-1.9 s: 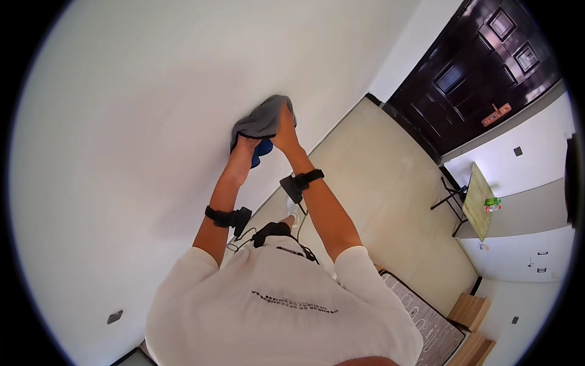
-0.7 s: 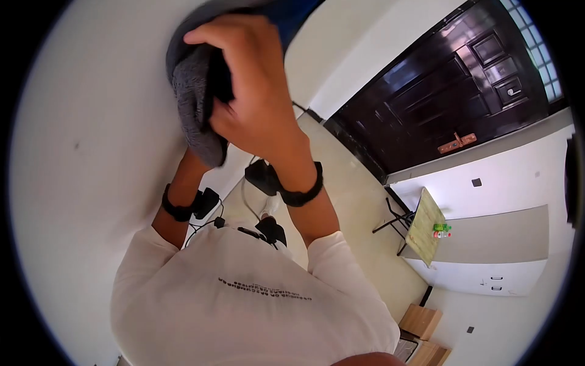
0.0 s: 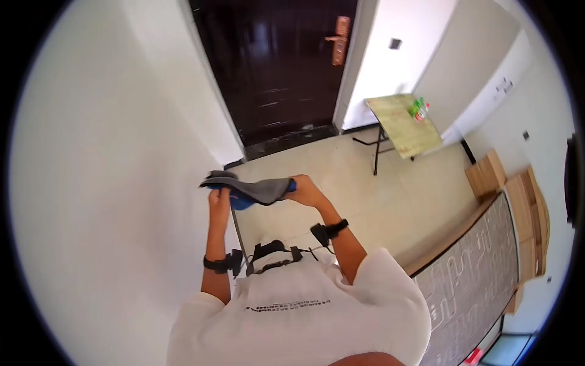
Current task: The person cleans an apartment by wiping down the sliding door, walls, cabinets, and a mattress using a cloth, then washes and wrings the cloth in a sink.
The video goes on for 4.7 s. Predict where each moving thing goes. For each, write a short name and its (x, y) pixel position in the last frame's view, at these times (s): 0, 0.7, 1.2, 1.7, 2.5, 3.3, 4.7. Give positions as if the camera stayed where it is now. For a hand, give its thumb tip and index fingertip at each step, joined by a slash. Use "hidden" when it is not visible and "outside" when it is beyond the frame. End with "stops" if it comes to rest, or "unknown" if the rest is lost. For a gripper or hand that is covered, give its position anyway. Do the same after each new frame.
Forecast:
grey and blue cleaning cloth: (251, 189) (387, 142) (460, 158) (460, 109) (487, 52) (482, 63) (475, 64)
left hand: (228, 178)/(233, 182) (374, 143)/(377, 144) (451, 152)/(457, 148) (467, 97)/(469, 98) (487, 47)/(487, 45) (483, 67)/(485, 65) (474, 61)/(474, 61)
right hand: (281, 185)/(282, 180) (407, 145)/(408, 138) (474, 157)/(473, 156) (465, 134)/(465, 133) (489, 56)/(491, 54) (478, 59)/(481, 57) (475, 71)/(479, 67)

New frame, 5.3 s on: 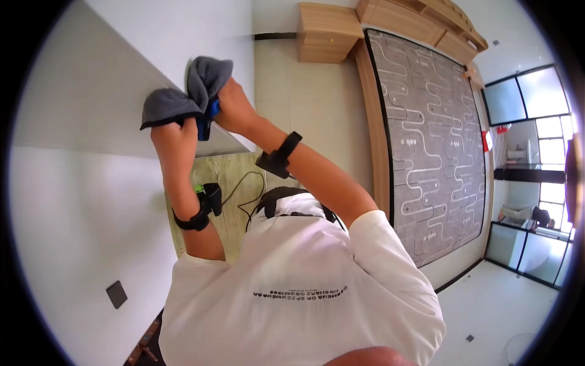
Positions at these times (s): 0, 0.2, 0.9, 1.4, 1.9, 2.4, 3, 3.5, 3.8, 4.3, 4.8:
grey and blue cleaning cloth: (190, 97) (209, 112) (355, 132) (419, 167) (409, 147) (414, 128) (405, 118) (405, 141) (412, 147) (406, 117) (409, 166)
left hand: (186, 113)/(188, 107) (192, 110)/(196, 107) (329, 107)/(330, 98) (419, 148)/(413, 154) (409, 126)/(402, 135) (419, 117)/(412, 114) (396, 119)/(402, 115) (404, 146)/(407, 144) (408, 147)/(412, 143) (405, 127)/(406, 115) (407, 166)/(409, 167)
right hand: (204, 107)/(201, 81) (208, 134)/(197, 102) (398, 163)/(396, 152) (422, 176)/(421, 170) (414, 162)/(411, 161) (415, 142)/(413, 144) (412, 133)/(413, 132) (411, 153)/(401, 155) (415, 151)/(409, 157) (411, 124)/(406, 131) (405, 167)/(403, 173)

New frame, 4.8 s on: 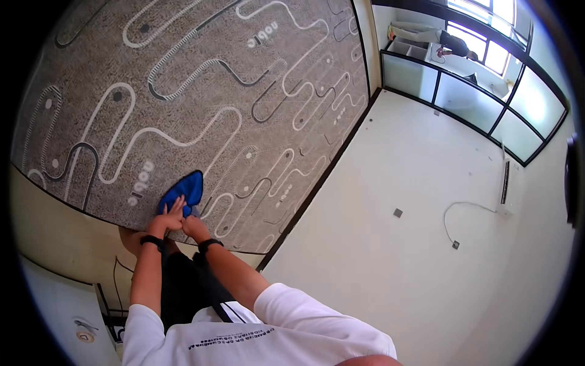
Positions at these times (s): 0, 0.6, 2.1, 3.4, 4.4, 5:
grey and blue cleaning cloth: (183, 193) (146, 107) (205, 143) (182, 106) (192, 115) (183, 130)
left hand: (178, 217)/(182, 199) (108, 78)/(106, 63) stops
right hand: (177, 218)/(182, 219) (146, 116)/(155, 99) (194, 125)/(217, 126) (145, 97)/(170, 84) (166, 113)/(200, 111) (171, 151)/(186, 131)

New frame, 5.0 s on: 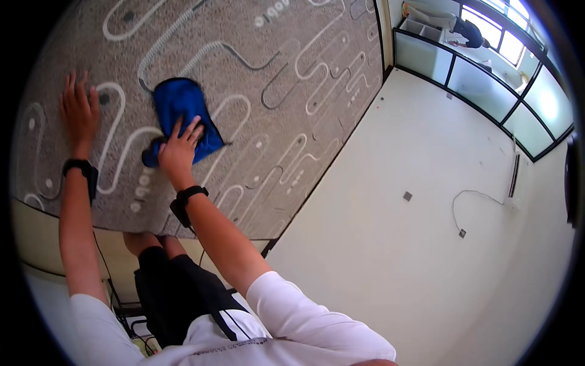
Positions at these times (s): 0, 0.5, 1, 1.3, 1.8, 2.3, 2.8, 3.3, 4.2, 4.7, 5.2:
grey and blue cleaning cloth: (183, 119) (179, 187) (149, 205) (183, 257) (211, 294) (308, 296) (304, 291) (332, 301) (355, 282) (376, 277) (374, 258)
left hand: (91, 78)/(86, 62) (155, 215)/(156, 195) (150, 232)/(151, 222) (166, 269)/(157, 255) (200, 280)/(196, 267) (302, 305)/(301, 300) (321, 300)/(312, 299) (347, 303)/(342, 303) (366, 279)/(368, 277) (376, 274)/(381, 271) (370, 257)/(375, 254)
right hand: (170, 143)/(187, 119) (161, 199)/(172, 181) (162, 242)/(159, 219) (209, 269)/(207, 258) (262, 304)/(257, 295) (316, 287)/(315, 280) (301, 281)/(301, 276) (324, 297)/(324, 291) (350, 282)/(350, 279) (375, 279)/(376, 277) (371, 261)/(371, 260)

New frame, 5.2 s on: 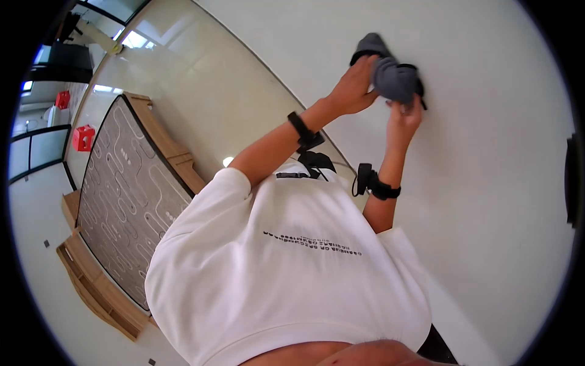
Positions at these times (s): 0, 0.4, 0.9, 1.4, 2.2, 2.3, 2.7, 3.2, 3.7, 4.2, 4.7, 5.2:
grey and blue cleaning cloth: (388, 73) outside outside outside (138, 38) (121, 49) (95, 48) (105, 17) outside outside hidden hidden
left hand: (372, 92)/(372, 63) (327, 3)/outside outside outside (129, 43)/(134, 50) (118, 52)/(121, 57) (94, 53)/(91, 54) (103, 30)/(102, 31) (101, 2)/outside unknown
right hand: (388, 97)/(394, 88) (342, 18)/(339, 20) outside outside (146, 30)/(150, 26) (127, 39)/(131, 36) (102, 36)/(103, 34) (103, 10)/(105, 9) outside outside unknown

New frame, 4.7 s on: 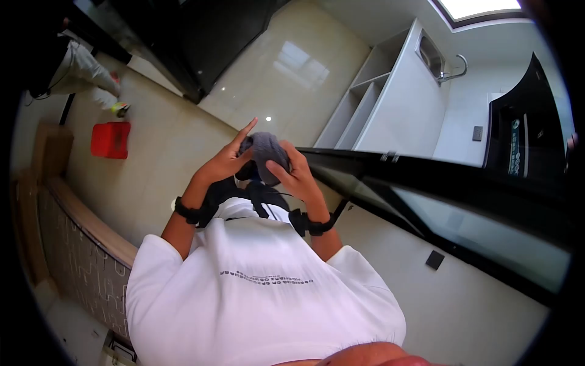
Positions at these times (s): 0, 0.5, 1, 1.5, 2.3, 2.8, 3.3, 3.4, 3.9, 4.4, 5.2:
grey and blue cleaning cloth: (264, 156) (313, 19) (386, 19) (413, 9) (419, 27) (419, 27) (419, 25) (419, 23) (418, 20) (419, 22) (428, 60)
left hand: (251, 152)/(253, 124) (315, 22)/(319, 6) (385, 13)/(389, 12) (412, 12)/(415, 9) (420, 30)/(423, 30) (419, 29)/(422, 29) (419, 27)/(421, 27) (419, 25)/(421, 25) (419, 22)/(420, 21) (420, 25)/(422, 25) (438, 65)/(435, 66)
right hand: (263, 160)/(266, 147) (317, 33)/(318, 31) (390, 27)/(391, 23) (420, 28)/(421, 31) (440, 76)/(442, 82) (435, 81)/(435, 84) (436, 79)/(435, 80) (436, 77)/(434, 78) (441, 73)/(437, 74) (445, 72)/(442, 72) (446, 74)/(444, 76)

